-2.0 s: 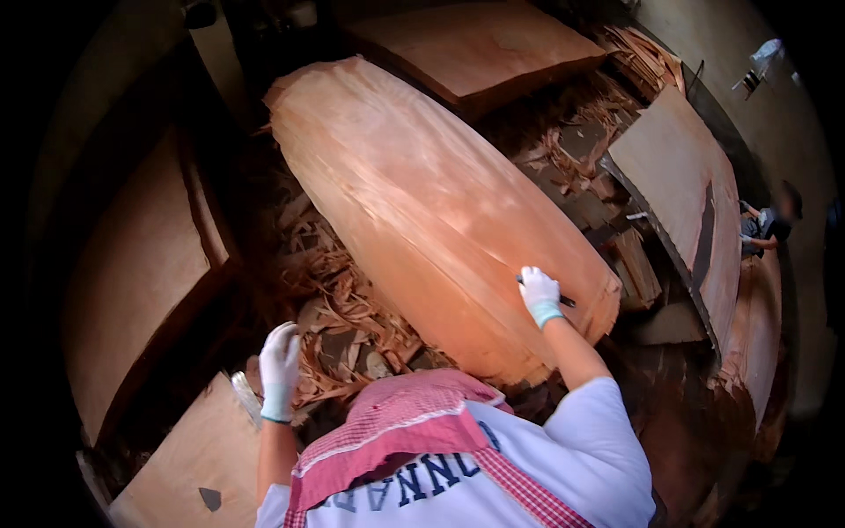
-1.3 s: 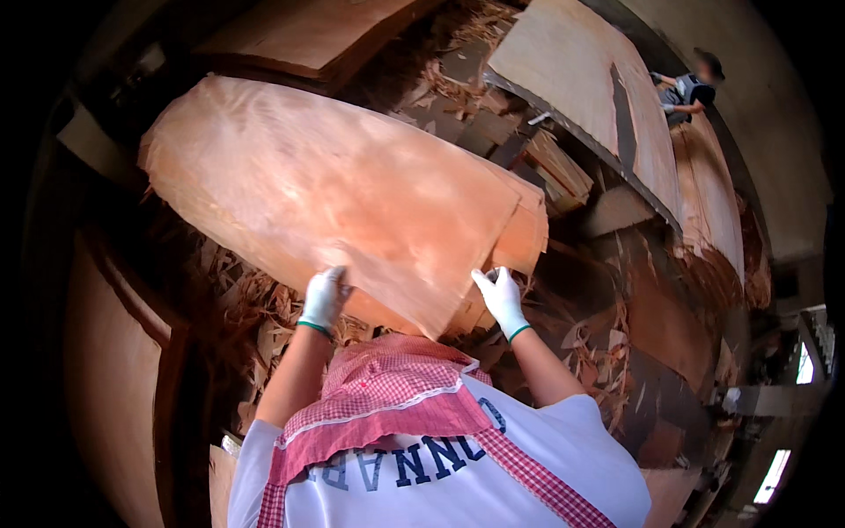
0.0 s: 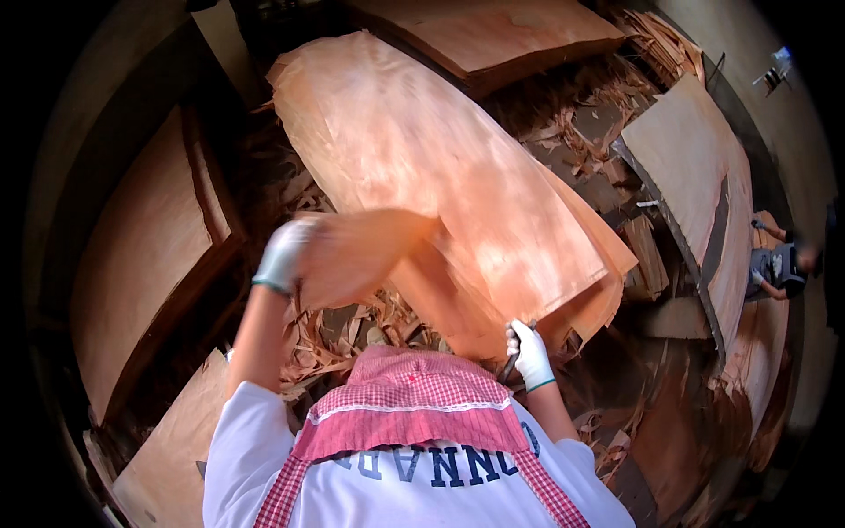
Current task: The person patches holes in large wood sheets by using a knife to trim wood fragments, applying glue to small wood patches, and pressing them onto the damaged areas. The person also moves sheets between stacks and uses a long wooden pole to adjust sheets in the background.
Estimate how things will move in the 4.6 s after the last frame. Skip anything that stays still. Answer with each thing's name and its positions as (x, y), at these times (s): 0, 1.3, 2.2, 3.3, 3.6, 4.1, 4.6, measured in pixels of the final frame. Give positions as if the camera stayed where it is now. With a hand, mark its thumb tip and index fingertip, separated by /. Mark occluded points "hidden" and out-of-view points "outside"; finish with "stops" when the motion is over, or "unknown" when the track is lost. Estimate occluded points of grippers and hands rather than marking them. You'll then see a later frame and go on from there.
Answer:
small dark knife: (510, 362) hidden hidden (335, 123) (209, 208) (181, 286) (94, 323)
long wavy-edged veneer strip: (367, 248) (227, 226) (165, 320) (124, 284) (92, 313) (153, 403) (130, 407)
large reddish veneer sheet: (442, 185) (371, 138) (243, 89) (243, 89) (243, 89) hidden hidden
left hand: (315, 222)/(321, 227) (107, 347)/(111, 336) (119, 438)/(124, 447) (85, 312)/(88, 311) (60, 369)/(61, 362) unknown
right hand: (514, 321)/(510, 326) (486, 188)/(507, 176) (399, 144)/(410, 129) (326, 131)/(334, 126) (203, 216)/(211, 213) (157, 288)/(161, 291) (82, 338)/(83, 338)

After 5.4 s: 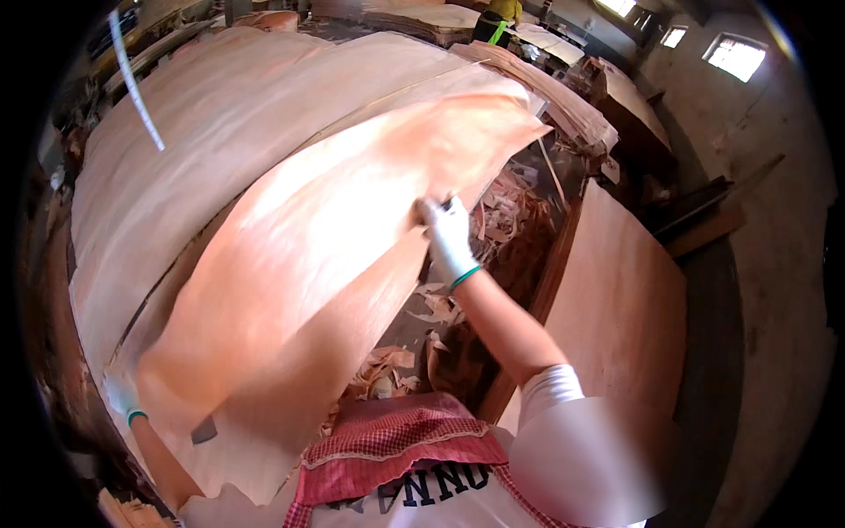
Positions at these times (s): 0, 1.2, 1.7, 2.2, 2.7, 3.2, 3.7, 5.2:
small dark knife: (446, 205) (479, 118) (499, 109) (516, 103) (489, 91) (442, 119) (396, 159) (422, 98)
long wavy-edged veneer strip: (337, 231) (386, 171) (393, 168) (419, 93) (419, 145) (402, 173) stops
left hand: (124, 369)/(114, 365) (448, 181)/(436, 163) (443, 174)/(441, 171) (423, 100)/(419, 99) (473, 141)/(466, 136) (386, 157)/(374, 151) (385, 156)/(374, 152) (390, 155)/(381, 154)
right hand: (423, 198)/(430, 197) (472, 118)/(478, 117) (512, 92)/(512, 94) (503, 87)/(503, 93) (476, 86)/(475, 91) (448, 120)/(447, 119) (409, 159)/(406, 159) (426, 106)/(426, 104)

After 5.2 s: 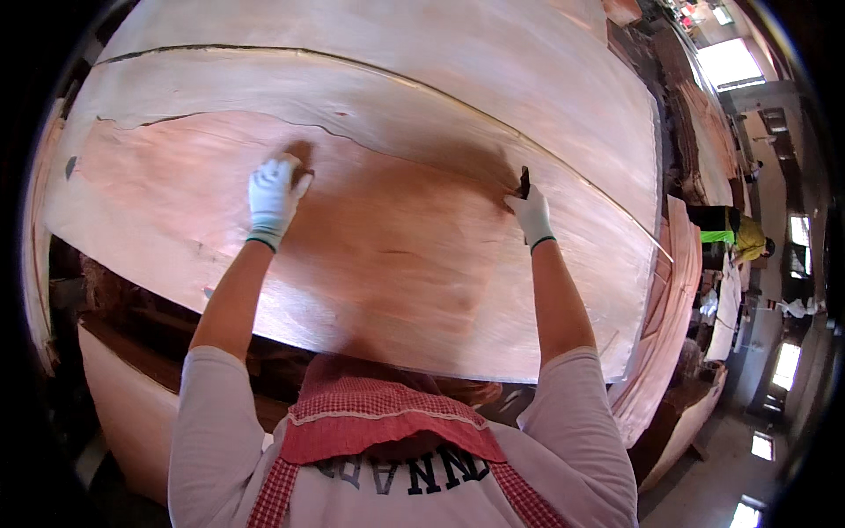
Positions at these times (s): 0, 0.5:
small dark knife: (524, 182) (546, 332)
long wavy-edged veneer strip: (317, 218) (267, 208)
right hand: (507, 196)/(518, 193) (530, 315)/(536, 314)

